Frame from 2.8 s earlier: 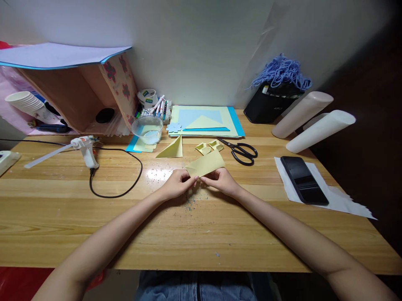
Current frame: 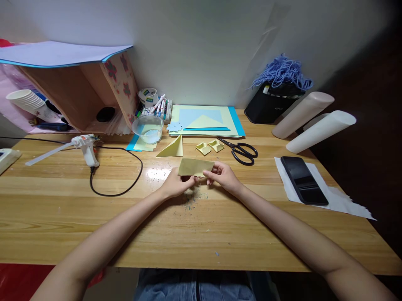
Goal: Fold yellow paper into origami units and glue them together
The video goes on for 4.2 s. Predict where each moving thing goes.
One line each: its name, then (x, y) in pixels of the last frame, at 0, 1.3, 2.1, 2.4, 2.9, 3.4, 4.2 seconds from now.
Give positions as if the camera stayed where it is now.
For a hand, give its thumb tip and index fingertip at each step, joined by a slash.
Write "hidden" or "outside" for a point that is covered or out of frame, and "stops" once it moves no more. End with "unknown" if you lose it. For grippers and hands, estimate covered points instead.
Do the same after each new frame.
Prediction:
yellow paper sheet: (196, 168) (197, 163) (195, 161) (195, 161) (192, 163) (186, 164) (196, 168)
left hand: (195, 178)/(198, 179) (182, 170)/(184, 176) (179, 168)/(185, 174) (180, 166)/(185, 173) (189, 165)/(194, 179) (180, 162)/(187, 168) (187, 165)/(184, 176)
right hand: (205, 173)/(203, 171) (204, 171)/(204, 170) (209, 164)/(212, 169) (211, 163)/(213, 166) (209, 170)/(211, 172) (204, 179)/(208, 179) (209, 168)/(211, 153)

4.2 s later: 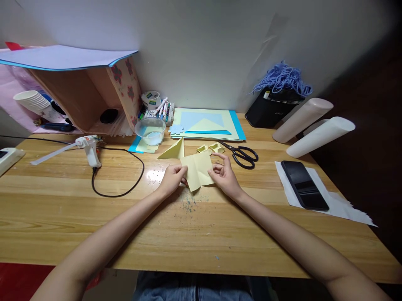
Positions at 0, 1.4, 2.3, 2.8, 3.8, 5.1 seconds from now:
yellow paper sheet: (198, 171) (196, 173) (200, 177) (200, 178) (200, 181) (204, 171)
left hand: (188, 168)/(186, 178) (198, 179)/(199, 183) (196, 176)/(196, 178) (195, 176)/(196, 176) (196, 176)/(198, 178) (201, 169)/(198, 173)
right hand: (210, 170)/(212, 156) (208, 174)/(214, 176) (208, 169)/(209, 170) stops

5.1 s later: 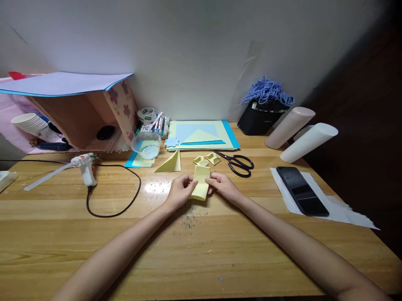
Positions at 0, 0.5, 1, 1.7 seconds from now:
yellow paper sheet: (201, 183) (200, 192) stops

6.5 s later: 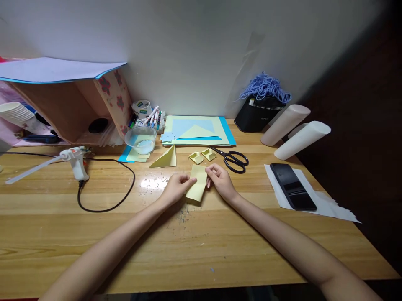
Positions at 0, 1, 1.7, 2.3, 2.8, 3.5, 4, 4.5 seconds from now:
yellow paper sheet: (197, 184) (197, 177) (198, 172) (198, 172) (199, 170) (197, 170) (199, 174) (196, 175)
left hand: (198, 180)/(192, 188) (196, 178)/(191, 188) (199, 181)/(199, 188) (198, 179)/(200, 187) (199, 180)/(200, 183) (197, 183)/(199, 185) (199, 185)/(199, 188) (192, 187)/(192, 188)
right hand: (207, 169)/(208, 175) (201, 175)/(206, 182) (203, 174)/(206, 185) (200, 177)/(203, 188) (199, 178)/(203, 189) (198, 181)/(201, 188) (199, 178)/(201, 184) (198, 184)/(200, 188)

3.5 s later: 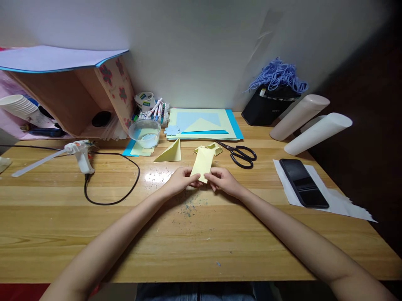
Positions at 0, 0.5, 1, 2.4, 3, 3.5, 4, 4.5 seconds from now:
left hand: (203, 177)/(204, 179) (205, 180)/(205, 183) (198, 181)/(198, 183) (198, 176)/(196, 181) (188, 170)/(185, 172) (186, 161)/(185, 154) (193, 171)/(193, 164) (195, 173)/(195, 168)
right hand: (204, 176)/(207, 182) (205, 173)/(206, 179) (203, 178)/(206, 183) (204, 176)/(204, 168) (208, 170)/(210, 172) (208, 169)/(208, 168) (208, 171)/(206, 168) (207, 173)/(205, 171)

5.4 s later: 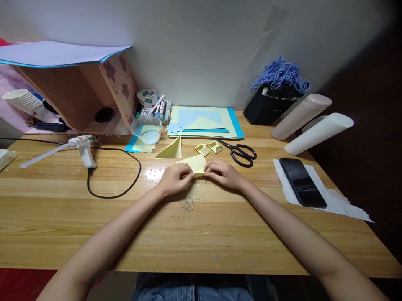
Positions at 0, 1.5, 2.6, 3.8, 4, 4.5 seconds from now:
left hand: (195, 175)/(193, 180) (189, 170)/(185, 173) (191, 169)/(180, 174) (192, 168)/(180, 172) (191, 169)/(181, 172) (191, 169)/(181, 169)
right hand: (208, 175)/(208, 178) (206, 171)/(209, 173) (206, 169)/(213, 173) (207, 168)/(212, 173) (206, 169)/(212, 173) (204, 175)/(196, 172)

